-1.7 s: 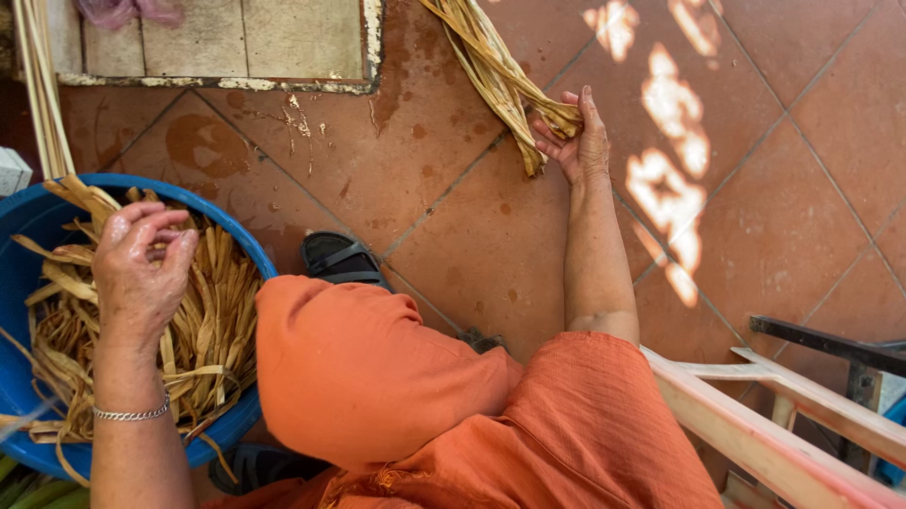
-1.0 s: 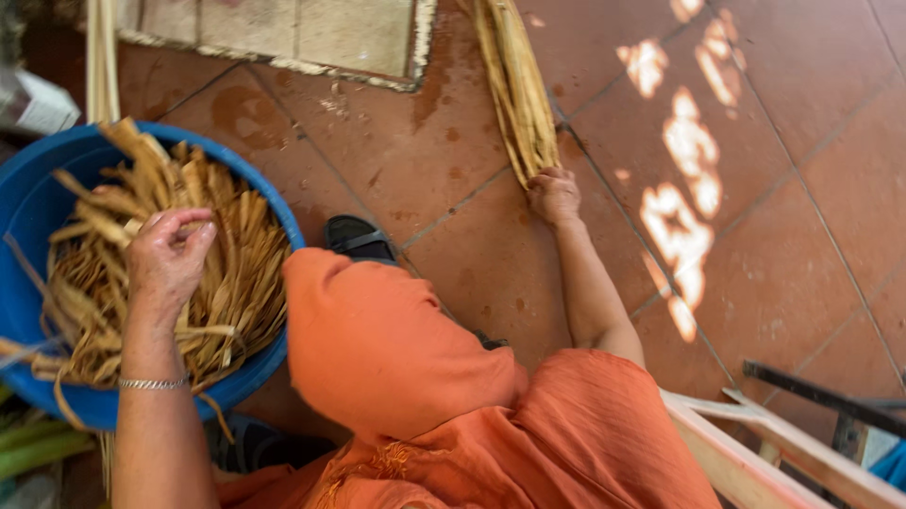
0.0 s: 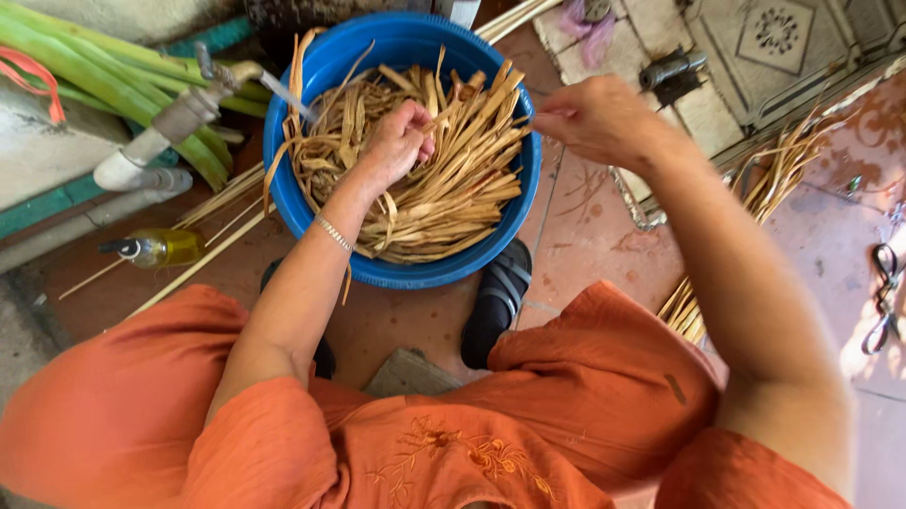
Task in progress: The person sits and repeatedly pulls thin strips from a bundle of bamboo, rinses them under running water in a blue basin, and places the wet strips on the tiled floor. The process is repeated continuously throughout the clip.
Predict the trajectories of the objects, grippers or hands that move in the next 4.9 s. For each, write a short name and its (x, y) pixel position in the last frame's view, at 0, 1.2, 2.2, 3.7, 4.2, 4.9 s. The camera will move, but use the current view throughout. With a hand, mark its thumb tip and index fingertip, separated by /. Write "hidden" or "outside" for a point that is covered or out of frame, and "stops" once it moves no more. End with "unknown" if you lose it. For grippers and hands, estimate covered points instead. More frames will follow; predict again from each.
small bunch of long tan strips: hidden outside (632, 69) (480, 41) (482, 43) outside
left hand: (423, 132)/(431, 127) (650, 2)/(638, 48) (518, 174)/(508, 202) (446, 83)/(452, 75) (472, 85)/(470, 73) outside/(556, 17)
right hand: (533, 122)/(539, 118) outside outside (499, 18)/(497, 29) (483, 5)/(468, 5) outside

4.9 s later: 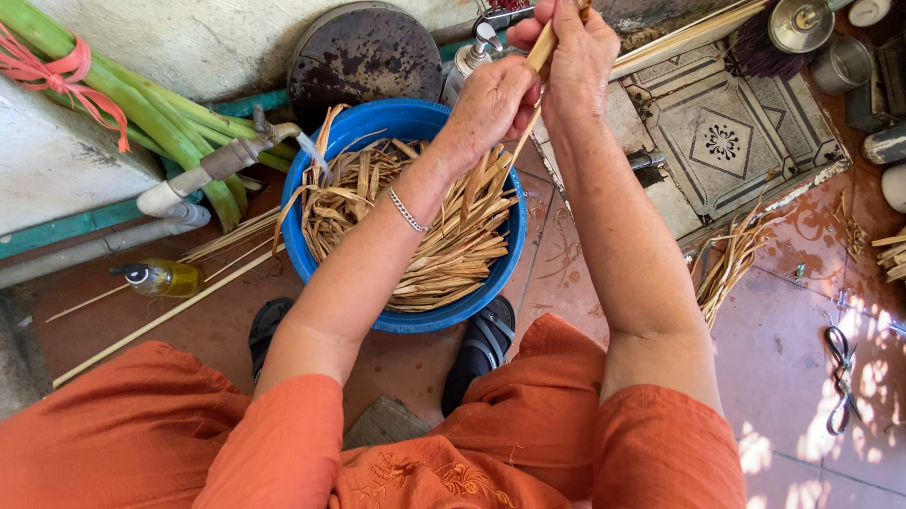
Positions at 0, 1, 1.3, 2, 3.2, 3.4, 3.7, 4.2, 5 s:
small bunch of long tan strips: (542, 54) (594, 146) (599, 152) (564, 160) (505, 103) (475, 124) (470, 132) (472, 137) (477, 142)
left hand: (526, 72)/(530, 100) (497, 230)/(491, 256) (460, 247)/(455, 265) (475, 160)/(478, 140) (456, 136)/(458, 119) (437, 133)/(440, 116) (431, 120)/(439, 95) (444, 158)/(446, 168) (453, 170)/(454, 164)
right hand: outside/(545, 16) (721, 30)/(700, 40) (744, 48)/(710, 54) (556, 94)/(541, 112) (530, 83)/(521, 62) (503, 127)/(494, 112) (484, 144)/(480, 154) (493, 131)/(483, 122) (485, 138)/(481, 131)

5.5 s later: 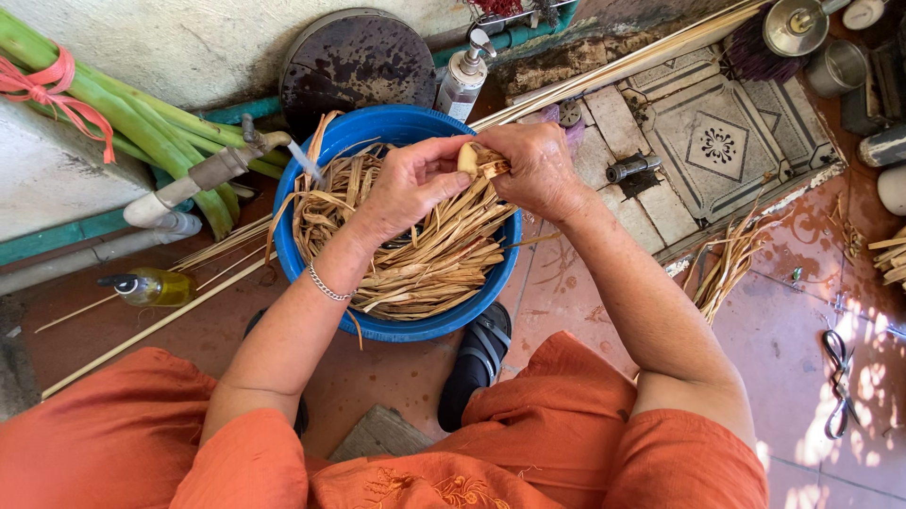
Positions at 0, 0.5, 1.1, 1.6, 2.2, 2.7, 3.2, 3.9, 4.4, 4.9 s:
small bunch of long tan strips: (478, 161) (479, 128) (526, 93) (572, 80) (603, 119) (610, 143) (616, 160) (643, 199) (651, 199) (654, 160)
left hand: (468, 177)/(476, 139) (449, 131)/(458, 118) (479, 150)/(489, 140) (563, 90)/(561, 125) (584, 145)/(580, 173) (569, 191)/(564, 219) (539, 234)/(534, 262) (478, 289)/(462, 313) (423, 282)/(417, 291) (398, 193)/(389, 203)
right hand: (483, 162)/(477, 144) (476, 135)/(473, 115) (547, 61)/(530, 68) (602, 27)/(578, 48) (663, 32)/(658, 42) (722, 40)/(710, 61) (766, 53)/(749, 76) (851, 133)/(834, 130) unknown

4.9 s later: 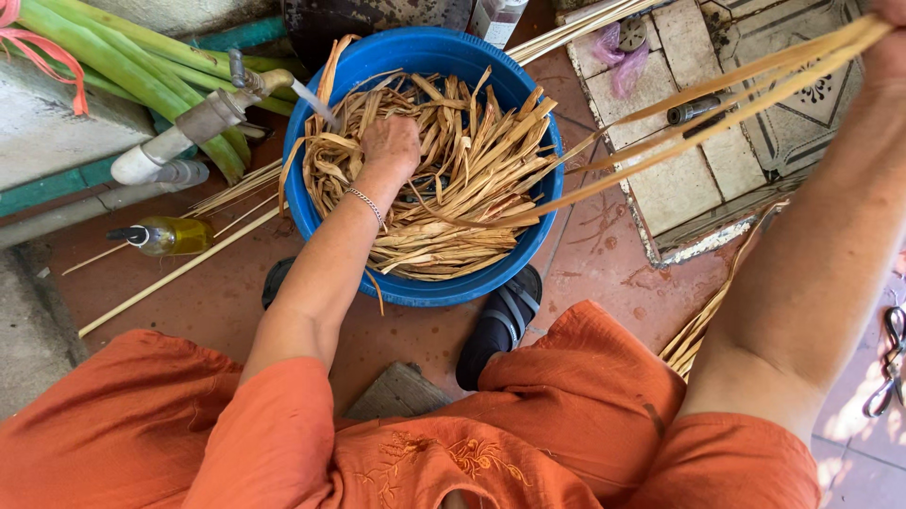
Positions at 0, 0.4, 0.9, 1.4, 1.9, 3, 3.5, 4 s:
small bunch of long tan strips: (715, 106) (676, 130) (580, 35) (615, 3) (681, 51) (694, 143) (666, 108) (681, 116)
left hand: (416, 141)/(406, 151) (418, 103)/(419, 106) (532, 57)/(537, 65) (586, 24)/(587, 66) (636, 103)/(630, 131) (461, 225)/(447, 233) (415, 191)/(416, 200) (447, 218)/(433, 228)
right hand: outside outside (549, 10)/(539, 6) outside outside outside outside outside

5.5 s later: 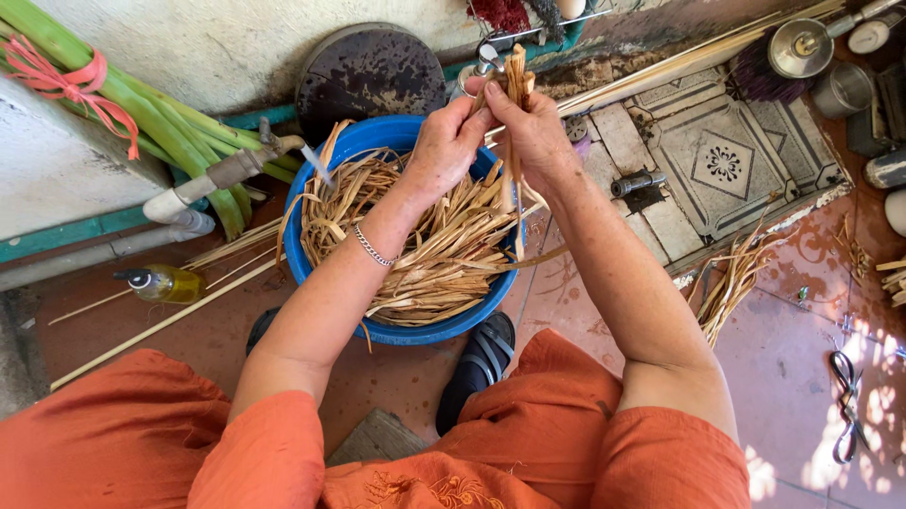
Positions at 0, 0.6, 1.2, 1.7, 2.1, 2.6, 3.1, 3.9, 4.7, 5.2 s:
small bunch of long tan strips: (514, 120) (537, 97) (610, 126) (617, 153) (618, 161) (476, 155) (469, 204) (511, 182) (490, 200) (480, 199)
tangled heap of tan strips: (406, 240) (406, 240) (406, 240) (406, 240) (406, 240) (406, 240) (413, 228) (401, 231) (406, 239) (400, 211)
left hand: (492, 109)/(494, 120) (520, 94)/(526, 119) (556, 170)/(554, 196) (493, 237)/(491, 252) (441, 249)/(438, 263) (354, 200)/(352, 187) (383, 244)/(385, 198) (378, 228)/(365, 177) (388, 219)/(378, 182) (376, 278)/(399, 244)
right hand: (490, 89)/(473, 87) (541, 37)/(528, 56) (683, 20)/(659, 35) (759, 52)/(730, 55) (797, 84)/(771, 79) (469, 107)/(474, 100) (398, 230)/(389, 221) (446, 179)/(448, 165) (437, 222)/(421, 205) (417, 253)/(415, 247)

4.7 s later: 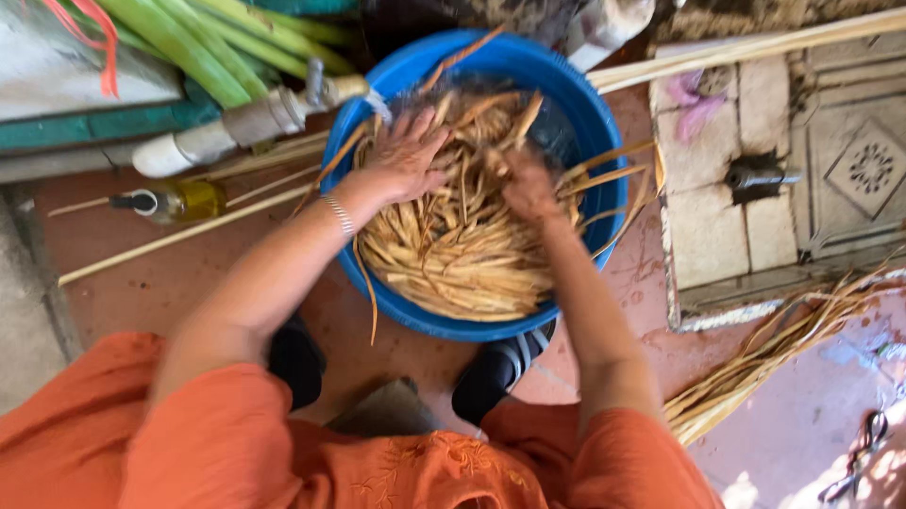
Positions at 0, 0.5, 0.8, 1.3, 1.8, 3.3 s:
small bunch of long tan strips: (580, 174) (575, 183) (575, 166) (575, 174) (568, 149) (566, 127)
tangled heap of tan strips: (467, 212) (469, 176) (473, 174) (479, 204) (470, 187) (473, 193)
left hand: (450, 178)/(447, 122) (418, 240)/(454, 206) (431, 221)/(455, 186) (467, 101)/(456, 37) (441, 149)/(470, 103) (425, 225)/(441, 174)
right hand: (505, 182)/(492, 155) (475, 229)/(475, 222) (462, 203)/(469, 163) (507, 176)/(497, 156) (479, 173)/(472, 163) (510, 175)/(512, 152)

